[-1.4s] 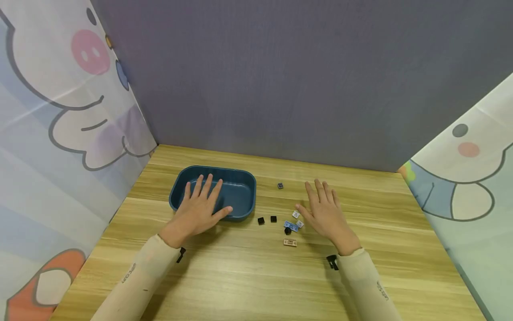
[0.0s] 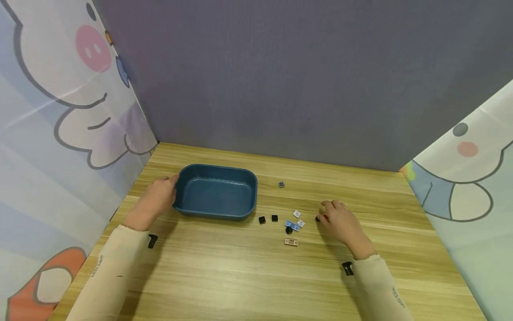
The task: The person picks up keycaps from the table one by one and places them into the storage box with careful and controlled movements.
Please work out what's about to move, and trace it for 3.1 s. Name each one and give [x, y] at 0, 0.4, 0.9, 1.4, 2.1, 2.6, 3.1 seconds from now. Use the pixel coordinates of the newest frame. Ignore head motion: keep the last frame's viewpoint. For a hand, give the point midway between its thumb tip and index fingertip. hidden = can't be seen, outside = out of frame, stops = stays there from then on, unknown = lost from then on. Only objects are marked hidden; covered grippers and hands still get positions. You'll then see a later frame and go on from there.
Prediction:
red keycap: hidden [326, 218] [325, 217] [326, 217] [305, 199] [268, 181] [242, 179]
right hand: [324, 213] [326, 221] [331, 226] [332, 225] [309, 206] [270, 186] [243, 184]

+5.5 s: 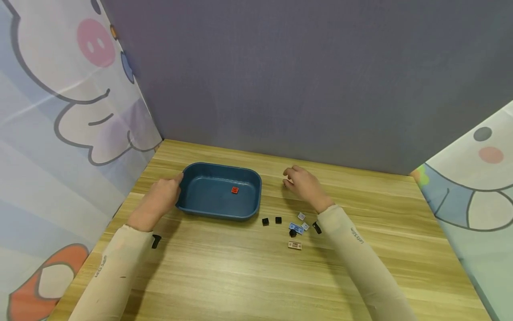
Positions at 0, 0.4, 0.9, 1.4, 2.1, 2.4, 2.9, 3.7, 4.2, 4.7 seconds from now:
gray keycap: [286, 185] [286, 185] [286, 185] [287, 185] [286, 185] [285, 182] [271, 178] [239, 188] [236, 199] [236, 199]
right hand: [284, 179] [288, 184] [289, 186] [288, 187] [287, 188] [285, 186] [271, 182] [238, 191] [235, 192] [248, 192]

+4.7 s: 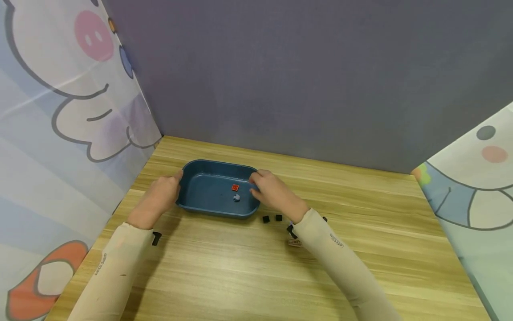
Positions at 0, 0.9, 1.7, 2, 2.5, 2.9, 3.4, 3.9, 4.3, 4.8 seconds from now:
black keycap: [265, 218] [265, 218] [266, 219] [266, 219] [266, 214] [269, 203] [261, 190] [247, 185] [248, 186] [249, 200]
right hand: [249, 190] [270, 211] [268, 224] [266, 223] [268, 218] [271, 208] [261, 194] [247, 189] stops

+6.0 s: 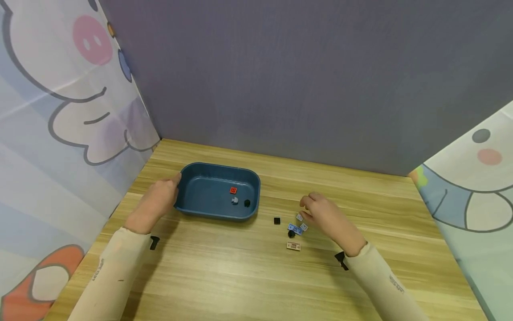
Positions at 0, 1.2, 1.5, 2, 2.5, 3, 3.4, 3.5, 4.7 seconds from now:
long blue keycap: [295, 229] [295, 229] [295, 229] [295, 229] [295, 226] [280, 207] [257, 199] [250, 197] [230, 210]
right hand: [302, 215] [302, 238] [301, 238] [302, 236] [302, 231] [284, 213] [261, 205] [254, 204] [237, 205]

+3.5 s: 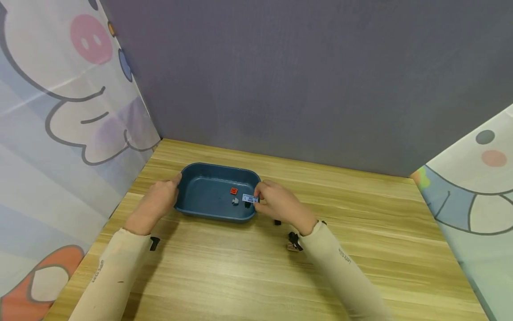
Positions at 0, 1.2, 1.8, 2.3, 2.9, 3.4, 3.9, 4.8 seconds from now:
long blue keycap: [250, 198] [230, 211] stops
right hand: [254, 205] [237, 206] [263, 208] [293, 214] [324, 221] [331, 228] [328, 230] [325, 226]

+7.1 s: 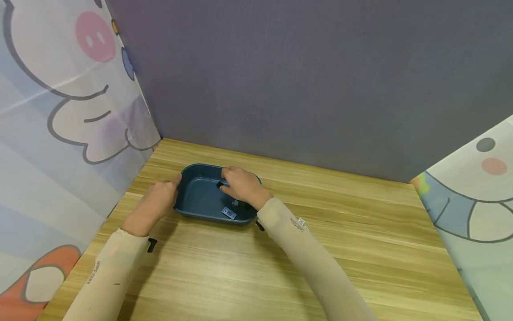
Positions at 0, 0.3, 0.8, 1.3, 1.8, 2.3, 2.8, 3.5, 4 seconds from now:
white keycap: [301, 221] [301, 221] [301, 221] [301, 221] [301, 221] [301, 220] [301, 221] [289, 208] [258, 199]
right hand: [218, 186] [232, 189] [271, 203] [298, 215] [304, 225] [303, 229] [304, 227] [291, 213] [259, 204]

